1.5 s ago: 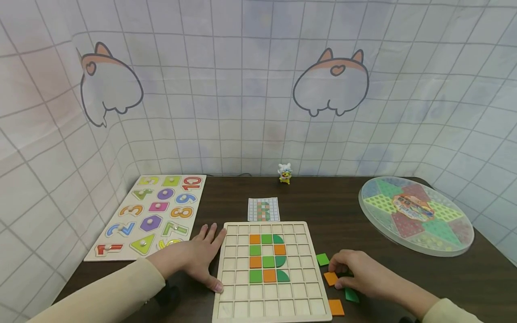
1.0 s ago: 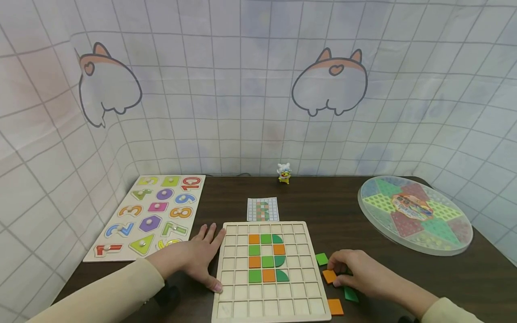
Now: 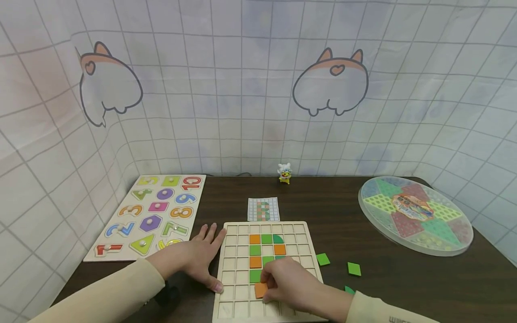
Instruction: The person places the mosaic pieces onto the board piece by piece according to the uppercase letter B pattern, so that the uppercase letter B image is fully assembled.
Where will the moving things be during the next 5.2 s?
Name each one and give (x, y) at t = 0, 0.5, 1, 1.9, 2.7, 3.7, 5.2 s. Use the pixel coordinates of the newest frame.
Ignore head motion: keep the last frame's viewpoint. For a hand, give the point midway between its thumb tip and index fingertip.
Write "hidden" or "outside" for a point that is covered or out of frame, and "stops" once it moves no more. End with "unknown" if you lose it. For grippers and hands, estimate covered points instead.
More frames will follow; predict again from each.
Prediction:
light green square tile: (323, 259) (323, 259) (323, 259) (323, 259) (323, 261) (283, 287) (255, 309)
right hand: (263, 290) (258, 291) (256, 287) (313, 261) (320, 259) (284, 285) (258, 305)

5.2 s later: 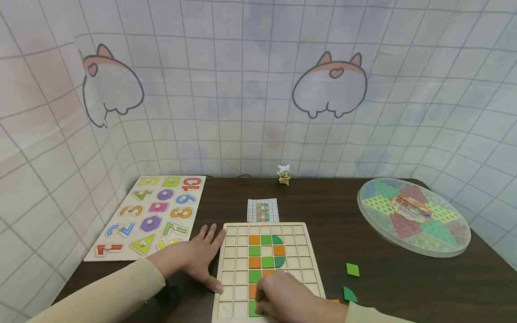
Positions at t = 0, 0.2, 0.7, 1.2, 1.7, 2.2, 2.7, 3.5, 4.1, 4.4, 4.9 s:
orange square tile: (334, 301) (334, 301) (334, 301) (334, 301) (334, 301) (334, 301) (333, 305) (295, 299) (273, 307) stops
right hand: (257, 305) (257, 305) (257, 307) (265, 298) (317, 269) (326, 299) (328, 302) (292, 297) (272, 304) stops

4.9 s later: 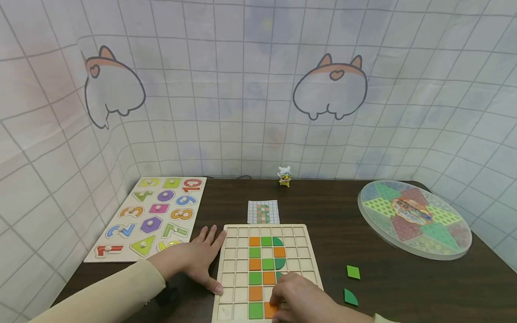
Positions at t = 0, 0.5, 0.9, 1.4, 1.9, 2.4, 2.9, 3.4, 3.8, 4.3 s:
light green square tile: (353, 272) (353, 272) (353, 272) (353, 272) (353, 272) (353, 272) (353, 271) (336, 267) (308, 277) (289, 290)
right hand: (272, 309) (271, 306) (270, 305) (283, 294) (328, 267) (350, 268) (350, 270) (333, 266) (307, 275) (289, 289)

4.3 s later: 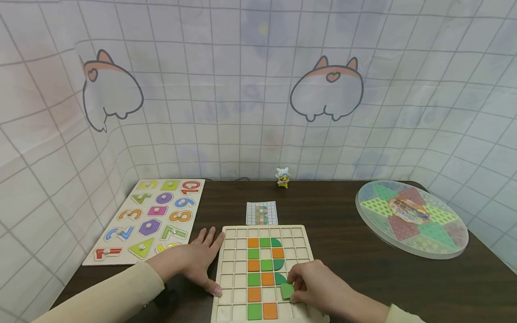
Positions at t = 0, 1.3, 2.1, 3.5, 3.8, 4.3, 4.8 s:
dark green quarter-circle tile: (348, 296) (348, 296) hidden (346, 294) (346, 296) (328, 300) (308, 296)
right hand: (288, 289) (282, 289) (294, 284) (338, 292) (339, 295) (323, 292) (305, 291)

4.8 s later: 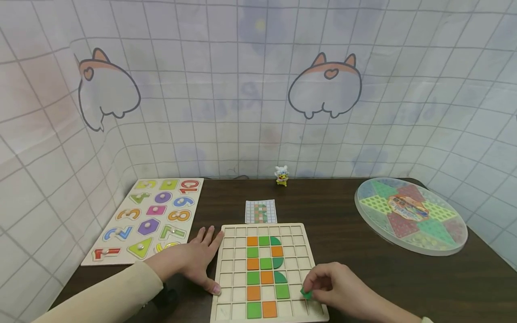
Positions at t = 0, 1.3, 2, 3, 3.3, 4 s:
dark green quarter-circle tile: (307, 294) (286, 307) stops
right hand: (305, 289) (285, 297) (282, 299) (283, 302) stops

